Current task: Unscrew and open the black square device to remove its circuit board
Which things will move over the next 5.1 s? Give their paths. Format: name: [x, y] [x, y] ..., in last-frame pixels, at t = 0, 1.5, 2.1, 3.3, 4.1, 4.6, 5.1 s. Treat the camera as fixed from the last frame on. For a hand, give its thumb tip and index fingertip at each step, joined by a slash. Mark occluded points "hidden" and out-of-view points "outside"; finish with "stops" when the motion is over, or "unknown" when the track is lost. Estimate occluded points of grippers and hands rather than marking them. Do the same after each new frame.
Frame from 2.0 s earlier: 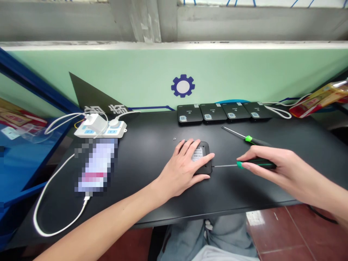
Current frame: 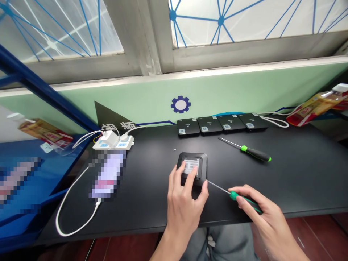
black square device with green circuit board: [192, 168] [193, 169] [193, 169] [192, 168] [191, 174] stops
dark green and black screwdriver: [237, 198] [241, 178] [238, 173] [234, 177] [244, 197] [246, 193] [238, 195]
left hand: [199, 181]/[197, 168] [201, 183]/[199, 169] [202, 182]/[198, 169] [200, 182]/[196, 169] [191, 189]/[190, 171] [182, 188]/[188, 167] [194, 188]/[181, 165]
right hand: [236, 199]/[231, 193] [237, 178]/[234, 179] [234, 174]/[232, 174] [232, 175]/[229, 179] [239, 199]/[235, 195] [244, 195]/[240, 189] [236, 196]/[232, 193]

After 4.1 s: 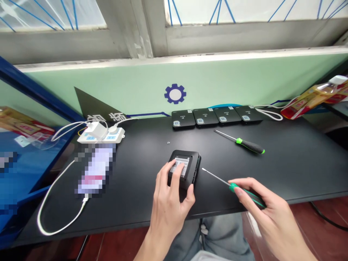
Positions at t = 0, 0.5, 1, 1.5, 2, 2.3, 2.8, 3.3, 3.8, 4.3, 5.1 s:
black square device with green circuit board: [184, 168] [184, 169] [185, 170] [186, 171] [188, 171] [188, 170] [187, 169] [188, 169] [188, 169] [191, 170] [191, 170]
black device cover with metal plate: hidden hidden hidden hidden hidden hidden hidden hidden hidden [181, 157] [156, 164]
dark green and black screwdriver: [237, 189] [240, 186] [232, 189] [232, 190] [231, 183] [232, 185] [234, 182] [232, 180] [226, 183] [231, 180] [227, 143]
left hand: [184, 183]/[184, 165] [176, 183]/[181, 161] [187, 182]/[174, 160] [187, 182]/[174, 159] [189, 183]/[177, 161] [189, 182]/[176, 160] [190, 181]/[176, 160] [190, 181]/[178, 161] [191, 181]/[178, 160] [180, 166]/[166, 155] [136, 168]/[158, 153]
right hand: [232, 192]/[229, 187] [237, 188]/[233, 182] [229, 189]/[225, 186] [229, 190]/[225, 189] [228, 184]/[225, 184] [229, 185]/[227, 185] [230, 184]/[228, 184] [226, 181]/[225, 182] [225, 182]/[223, 184] [229, 180]/[226, 178] [223, 148]/[228, 139]

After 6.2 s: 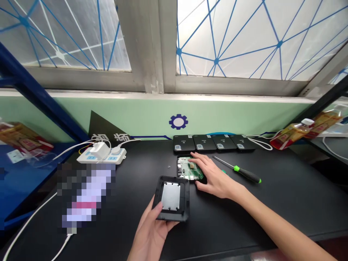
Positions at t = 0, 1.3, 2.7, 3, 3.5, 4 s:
black device cover with metal plate: [172, 198] [190, 201] [196, 198] [197, 203] [197, 208] [195, 196]
dark green and black screwdriver: [223, 172] [213, 164] [225, 178] stops
lime green and black screwdriver: [238, 170] [238, 170] [236, 168] [237, 167] [238, 162] [232, 208]
left hand: [163, 199]/[165, 184] [198, 221]/[180, 187] [200, 209]/[183, 182] [191, 219]/[192, 185] [195, 230]/[201, 199] [203, 228]/[203, 202]
right hand: [192, 180]/[189, 164] [203, 165]/[204, 155] [227, 167]/[229, 160] [227, 169]/[228, 162] [227, 161]/[228, 156] [227, 209]/[224, 212]

